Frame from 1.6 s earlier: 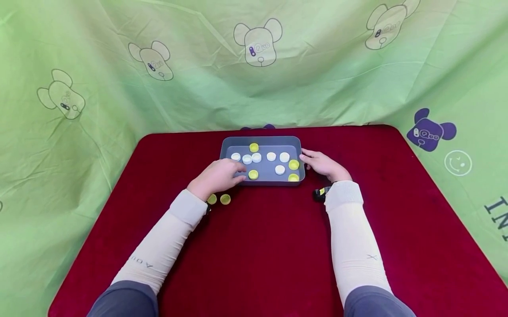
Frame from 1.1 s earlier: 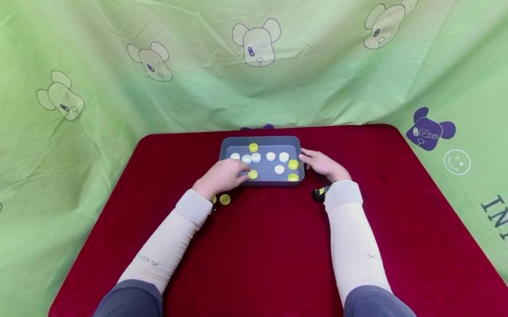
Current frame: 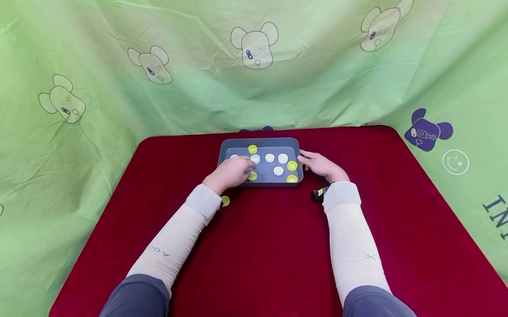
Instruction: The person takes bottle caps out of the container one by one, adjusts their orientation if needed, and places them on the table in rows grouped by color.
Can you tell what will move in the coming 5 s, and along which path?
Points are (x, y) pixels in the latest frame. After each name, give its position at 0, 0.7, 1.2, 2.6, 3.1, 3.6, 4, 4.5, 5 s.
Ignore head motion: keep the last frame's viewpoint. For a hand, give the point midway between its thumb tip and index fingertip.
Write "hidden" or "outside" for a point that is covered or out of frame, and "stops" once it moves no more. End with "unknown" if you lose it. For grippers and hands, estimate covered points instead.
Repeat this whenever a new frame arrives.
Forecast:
yellow bottle cap: (252, 176) (252, 176) (252, 176) (253, 176) (253, 175) (252, 174) (249, 174) (245, 176) (241, 176)
left hand: (257, 171) (257, 174) (259, 174) (256, 177) (256, 177) (255, 176) (253, 177) (250, 178) (248, 176)

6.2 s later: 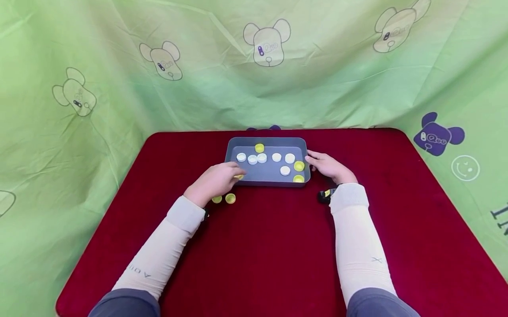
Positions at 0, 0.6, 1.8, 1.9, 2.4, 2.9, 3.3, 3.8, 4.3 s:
yellow bottle cap: (239, 177) (233, 184) (238, 193) (238, 193) (244, 196) stops
left hand: (247, 178) (240, 185) (243, 194) (245, 194) (252, 196) stops

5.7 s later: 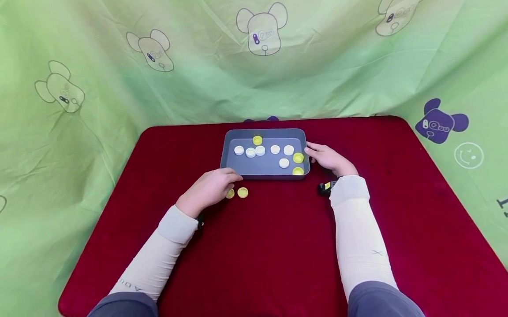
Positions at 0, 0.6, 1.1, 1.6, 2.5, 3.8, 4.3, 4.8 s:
left hand: (241, 183) (241, 175) (247, 168) (254, 157) (254, 147) (260, 142) (262, 144) (265, 142)

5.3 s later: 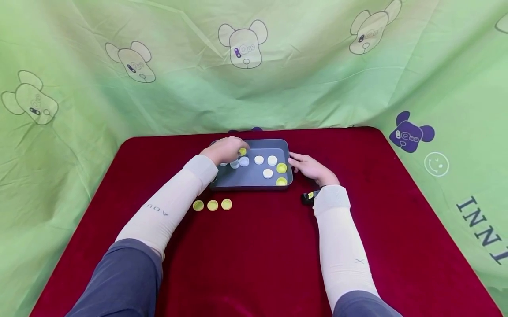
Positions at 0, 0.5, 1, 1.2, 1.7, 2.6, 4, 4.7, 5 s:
yellow bottle cap: (242, 151) (243, 151) (242, 151) (242, 152) (238, 152) (236, 151) (231, 159) (232, 165) (231, 168)
left hand: (249, 152) (248, 152) (249, 152) (248, 153) (244, 154) (241, 153) (238, 160) (240, 167) (239, 169)

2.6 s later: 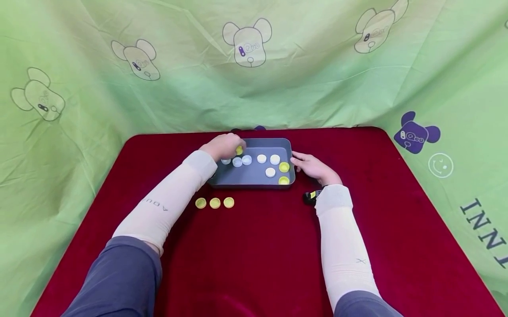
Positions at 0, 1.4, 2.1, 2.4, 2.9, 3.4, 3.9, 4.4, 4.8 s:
yellow bottle cap: (239, 150) (234, 157) (235, 164) (234, 166) (235, 171) (233, 175) (234, 179) (234, 183) (235, 187)
left hand: (244, 151) (241, 158) (242, 165) (242, 168) (243, 172) (241, 175) (242, 180) (241, 184) (242, 188)

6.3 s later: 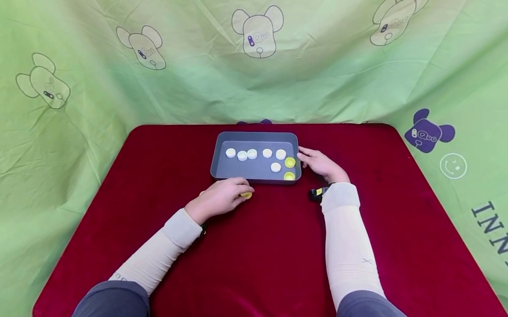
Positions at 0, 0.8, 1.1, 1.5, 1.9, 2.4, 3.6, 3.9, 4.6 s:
left hand: (254, 197) (254, 198) (254, 199) (254, 199) (254, 200) (255, 198) (260, 192) (268, 191) (283, 189)

